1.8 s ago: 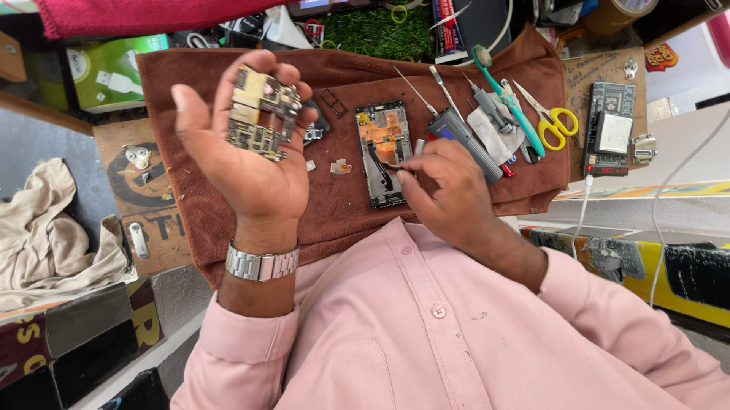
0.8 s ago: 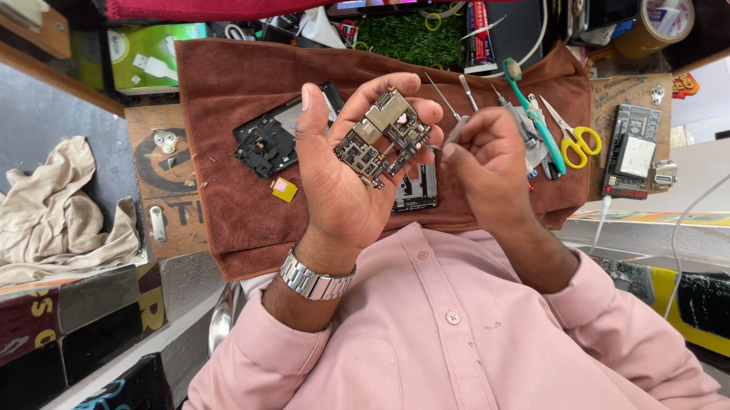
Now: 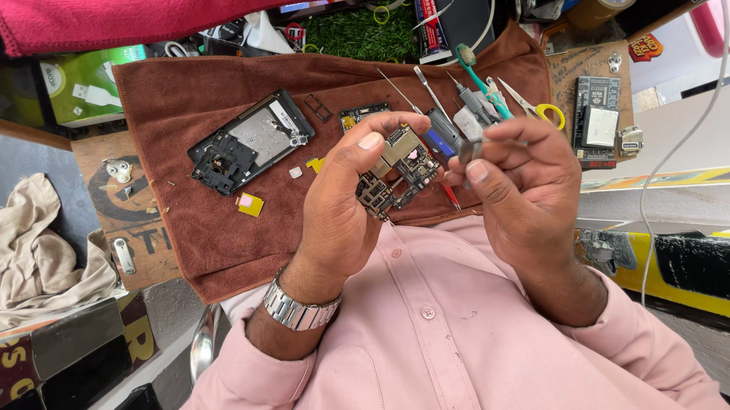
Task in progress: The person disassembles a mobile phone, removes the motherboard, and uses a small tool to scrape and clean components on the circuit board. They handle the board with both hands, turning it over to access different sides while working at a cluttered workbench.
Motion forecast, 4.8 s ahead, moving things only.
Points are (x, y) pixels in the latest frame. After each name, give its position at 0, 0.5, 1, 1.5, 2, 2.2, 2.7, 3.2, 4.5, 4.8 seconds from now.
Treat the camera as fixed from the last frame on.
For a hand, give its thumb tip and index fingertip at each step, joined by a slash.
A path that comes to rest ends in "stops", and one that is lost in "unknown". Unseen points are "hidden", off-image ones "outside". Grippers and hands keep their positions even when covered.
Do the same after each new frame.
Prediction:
phone motherboard: (397, 173) (406, 176) (413, 181) stops
small metal shield plate: (469, 151) (452, 161) (445, 165) (442, 166) (442, 166) (440, 166) (440, 165) (437, 167) stops
left hand: (369, 137)/(419, 120) (386, 148)/(432, 131) (392, 154)/(438, 138) (394, 153)/(439, 137) (392, 153)/(435, 139) stops
right hand: (482, 167)/(486, 142) (469, 172)/(469, 152) (462, 175)/(459, 160) (457, 176)/(456, 161) (458, 175)/(454, 160) (457, 174)/(455, 160) (458, 175)/(455, 160) (454, 175)/(450, 163) stops

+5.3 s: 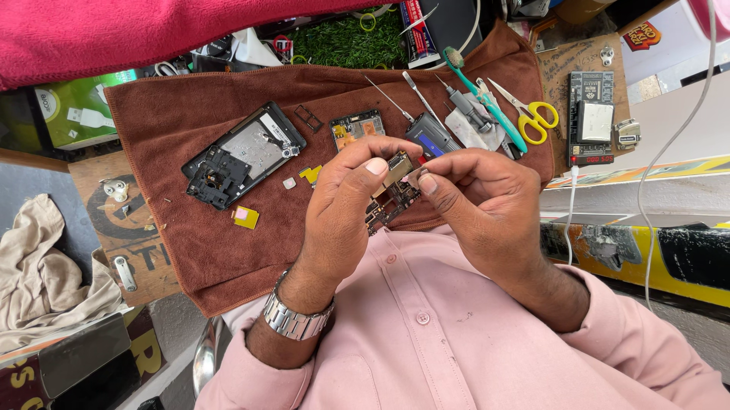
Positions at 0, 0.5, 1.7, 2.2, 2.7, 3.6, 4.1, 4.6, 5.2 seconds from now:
phone motherboard: (391, 190) (389, 188) (393, 193) (391, 191) (392, 190) (383, 188) (269, 211) hidden hidden
small metal shield plate: (416, 177) (420, 176) (416, 178) (412, 175) (416, 174) (419, 172) (384, 173) (348, 179) (319, 172)
left hand: (375, 163)/(414, 153) (371, 159)/(411, 150) (377, 164)/(414, 157) (375, 160)/(411, 157) (375, 160)/(412, 157) (360, 159)/(398, 155) (266, 189)/(268, 189) (303, 201)/(287, 183) (310, 196)/(295, 180)
right hand: (429, 182)/(426, 171) (437, 179)/(429, 170) (429, 180)/(424, 169) (427, 176)/(419, 167) (430, 175)/(424, 166) (435, 167)/(425, 161) (395, 176)/(386, 165) (354, 182)/(350, 175) (326, 176)/(324, 167)

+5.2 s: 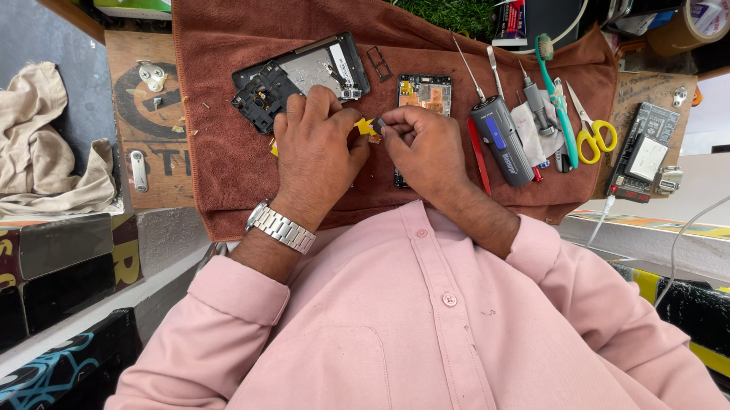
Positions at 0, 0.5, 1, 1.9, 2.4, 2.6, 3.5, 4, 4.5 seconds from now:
phone motherboard: hidden hidden hidden (337, 166) (334, 163) (335, 167) (428, 127) (507, 130) (522, 133)
small metal shield plate: (378, 124) (377, 127) (375, 129) (482, 125) (461, 186) (462, 188) (503, 167) (563, 150) (561, 144)
left hand: (362, 146)/(354, 123) (362, 144)/(356, 126) (362, 144)/(354, 128) (328, 182)/(328, 147) (324, 184)/(336, 137) (320, 183)/(334, 143) (439, 143)/(441, 101) (521, 138)/(530, 110) (541, 143)/(543, 117)
right hand: (384, 130)/(384, 120) (386, 135)/(382, 126) (388, 136)/(388, 131) (484, 136)/(487, 125) (467, 190)/(472, 187) (473, 188)/(480, 187) (505, 179)/(500, 166) (579, 164)/(582, 138) (578, 161)/(581, 138)

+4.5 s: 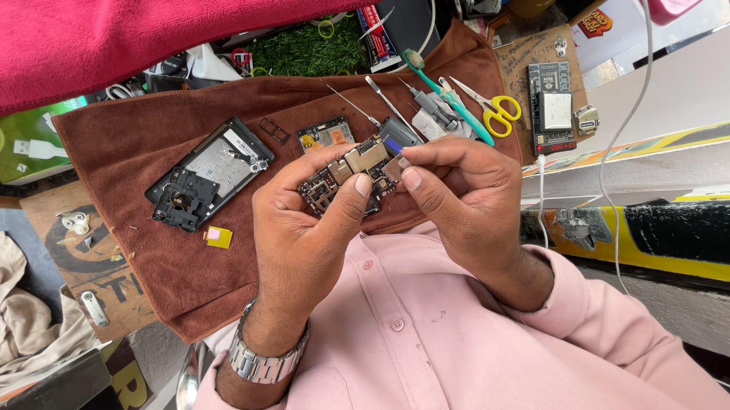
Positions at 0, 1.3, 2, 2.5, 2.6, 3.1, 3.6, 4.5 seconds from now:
phone motherboard: (348, 178) (351, 179) (355, 182) (352, 180) (345, 171) (334, 164) (335, 167) (305, 154)
small metal shield plate: (396, 166) (399, 164) (403, 166) (409, 162) (409, 150) hidden hidden (372, 193)
left hand: (364, 182)/(363, 156) (366, 184)/(363, 155) (372, 185)/(364, 156) (364, 182)/(358, 155) (337, 164)/(347, 143) (279, 153)/(328, 136) (278, 157)/(329, 138) (310, 167)/(296, 141)
right hand: (415, 175)/(410, 155) (418, 171)/(413, 156) (421, 174)/(422, 158) (428, 170)/(430, 155) (419, 160)/(423, 151) (388, 200)/(384, 193) (394, 175)/(393, 167) outside

